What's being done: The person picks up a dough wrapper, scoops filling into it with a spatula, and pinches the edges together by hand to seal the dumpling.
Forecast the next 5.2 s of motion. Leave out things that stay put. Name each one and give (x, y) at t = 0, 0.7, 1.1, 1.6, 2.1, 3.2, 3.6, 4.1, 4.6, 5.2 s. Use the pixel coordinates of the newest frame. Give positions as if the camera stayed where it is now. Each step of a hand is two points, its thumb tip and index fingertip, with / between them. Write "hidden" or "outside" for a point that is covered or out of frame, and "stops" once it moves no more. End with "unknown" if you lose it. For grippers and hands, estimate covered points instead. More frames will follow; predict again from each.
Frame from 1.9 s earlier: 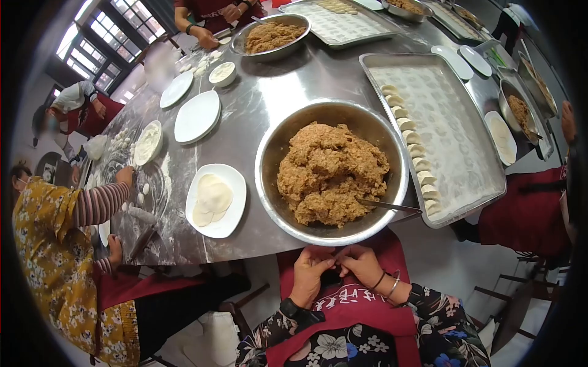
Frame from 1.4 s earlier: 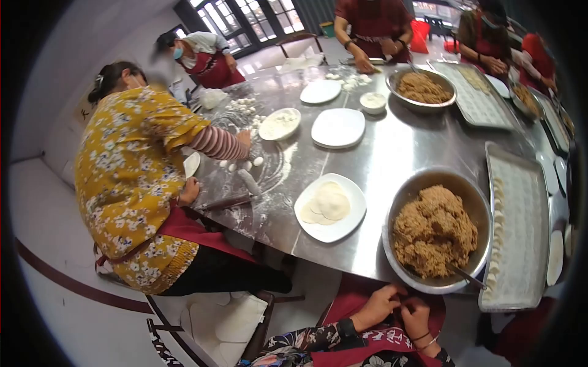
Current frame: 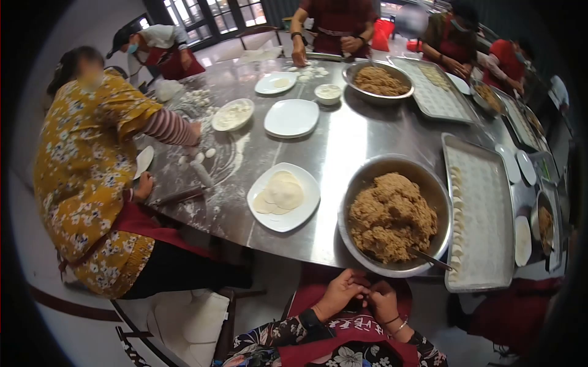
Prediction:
round dough wrapper: (286, 193) (286, 193) (285, 186) (288, 188) (319, 230) (331, 249) (338, 249) (347, 248) (382, 237) (350, 233)
flat metal spatula: (434, 261) (434, 261) (434, 261) (434, 261) (433, 260) (421, 247) (422, 251) (420, 248) (405, 247) (436, 253)
left hand: (362, 286)/(364, 277) (285, 196)/(280, 184) (295, 192)/(296, 186) (288, 189)/(287, 186) (315, 233)/(317, 217) (331, 245)/(335, 235) (335, 246)/(341, 236) (337, 241)/(350, 234) (363, 225)/(386, 220) (331, 226)/(353, 217)
right hand: (369, 292)/(370, 293) (432, 313)/(431, 313) (423, 307)/(422, 306) (414, 314)/(421, 310) (439, 281)/(450, 264) (425, 264)/(426, 254) (428, 268)/(428, 259) (434, 254)/(428, 248) (422, 282)/(421, 268) (447, 267)/(445, 262)

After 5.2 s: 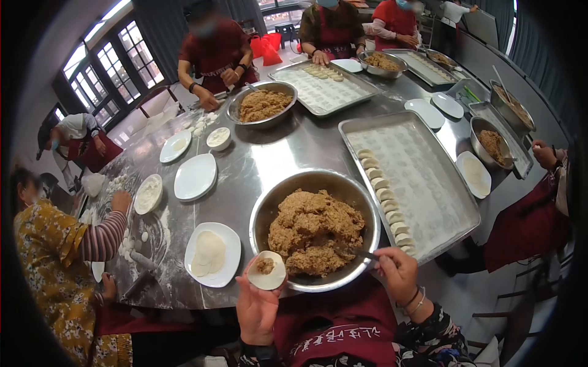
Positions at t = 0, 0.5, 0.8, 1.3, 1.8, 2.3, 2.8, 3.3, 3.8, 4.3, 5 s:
round dough wrapper: (266, 271) (264, 279) (276, 280) (289, 279) (300, 281) (286, 283) (272, 286) (259, 292) (266, 290) (268, 290) (276, 293)
flat metal spatula: (360, 252) (353, 252) (351, 252) (347, 251) (336, 269) (326, 292) (355, 264) (362, 254) (359, 254) (374, 249) (351, 256)
left hand: (235, 277)/(258, 257) (236, 285)/(257, 268) (247, 286)/(267, 268) (260, 283)/(278, 266) (268, 284)/(291, 267) unknown
right hand: (381, 260)/(376, 255) (367, 262)/(365, 256) (371, 260)/(367, 256) (382, 246)/(373, 246) (379, 269)/(369, 264) (356, 318)/(342, 314) (391, 274)/(385, 269) (386, 250)/(380, 251) (384, 249)/(375, 251) (391, 267)/(389, 261) (373, 274)/(367, 265)

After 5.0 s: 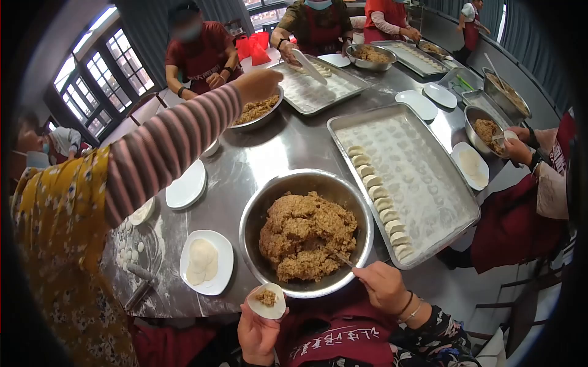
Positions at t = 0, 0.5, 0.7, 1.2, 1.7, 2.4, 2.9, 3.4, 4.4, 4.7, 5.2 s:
round dough wrapper: (267, 301) (273, 301) (275, 297) (283, 286) (279, 288) (271, 291) (274, 292) (284, 289) (280, 299) (302, 301) (320, 305)
flat metal spatula: (343, 260) (350, 258) (357, 258) (325, 278) (305, 298) (304, 299) (320, 279) (312, 288) (349, 253) (358, 254) (358, 254)
left hand: (238, 305)/(257, 288) (245, 304)/(265, 288) (246, 300)/(266, 284) (246, 289)/(276, 268) (238, 291)/(272, 268) (227, 296)/(269, 273) (236, 298)/(271, 274) (248, 297)/(279, 273) (242, 298)/(271, 280) (271, 297)/(299, 281) (324, 317)/(327, 291)
right hand: (366, 279)/(359, 270) (364, 271)/(360, 264) (379, 257)/(369, 257) (358, 292)/(350, 285) (337, 323)/(319, 321) (337, 325)/(317, 324) (359, 280)/(352, 276) (354, 286)/(345, 286) (370, 257)/(365, 251) (351, 304)/(340, 303) (330, 310)/(330, 305)

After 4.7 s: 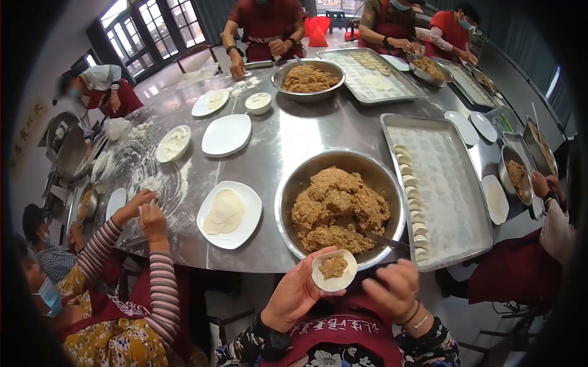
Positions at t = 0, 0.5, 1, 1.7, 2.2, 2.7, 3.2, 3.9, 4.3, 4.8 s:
round dough wrapper: (334, 270) (349, 278) (334, 261) (334, 264) (341, 264) (342, 265) (355, 270) (354, 270) (354, 269) (349, 269)
left hand: (306, 259)/(334, 250) (351, 291)/(356, 266) (332, 275)/(333, 246) (336, 276)/(333, 255) (343, 277)/(338, 258) (342, 275)/(337, 254) (350, 274)/(353, 257) (348, 272)/(353, 259) (353, 274)/(354, 255) (349, 277)/(352, 256)
right hand: (378, 284)/(372, 279) (357, 286)/(360, 280) (364, 268)/(364, 255) (351, 270)/(356, 262) (355, 268)/(361, 258) (359, 268)/(362, 258) (365, 280)/(370, 278) (364, 280)/(369, 277) (366, 275)/(369, 272) (358, 276)/(365, 270)

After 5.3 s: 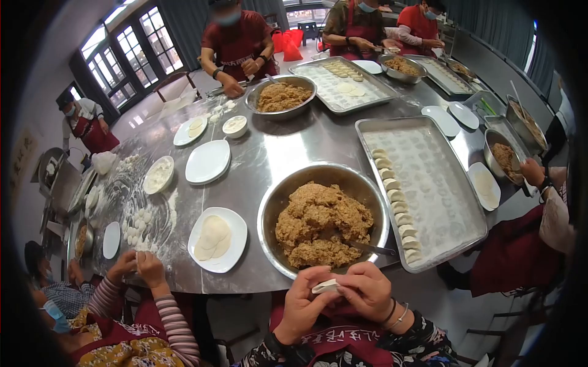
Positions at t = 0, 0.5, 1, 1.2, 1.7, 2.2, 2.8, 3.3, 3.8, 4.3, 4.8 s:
round dough wrapper: (326, 286) (332, 279) (330, 283) (325, 283) (327, 284) (326, 285) (329, 288) (326, 292) (335, 296) (329, 292) (324, 289)
left hand: (334, 292)/(329, 269) (330, 284)/(331, 265) (330, 291)/(329, 271) (325, 287)/(321, 264) (328, 289)/(331, 272) (322, 286)/(322, 267) (328, 293)/(326, 267) (325, 296)/(323, 269) (332, 297)/(320, 264) (331, 298)/(329, 281) (330, 296)/(323, 277)
right hand: (342, 285)/(344, 277) (343, 284)/(347, 276) (338, 286)/(341, 279) (335, 287)/(337, 280) (333, 288)/(336, 281) (331, 286)/(334, 278) (332, 284)/(332, 275) (326, 291)/(327, 279) (332, 295)/(323, 287) (327, 299)/(322, 292) (330, 293)/(324, 284)

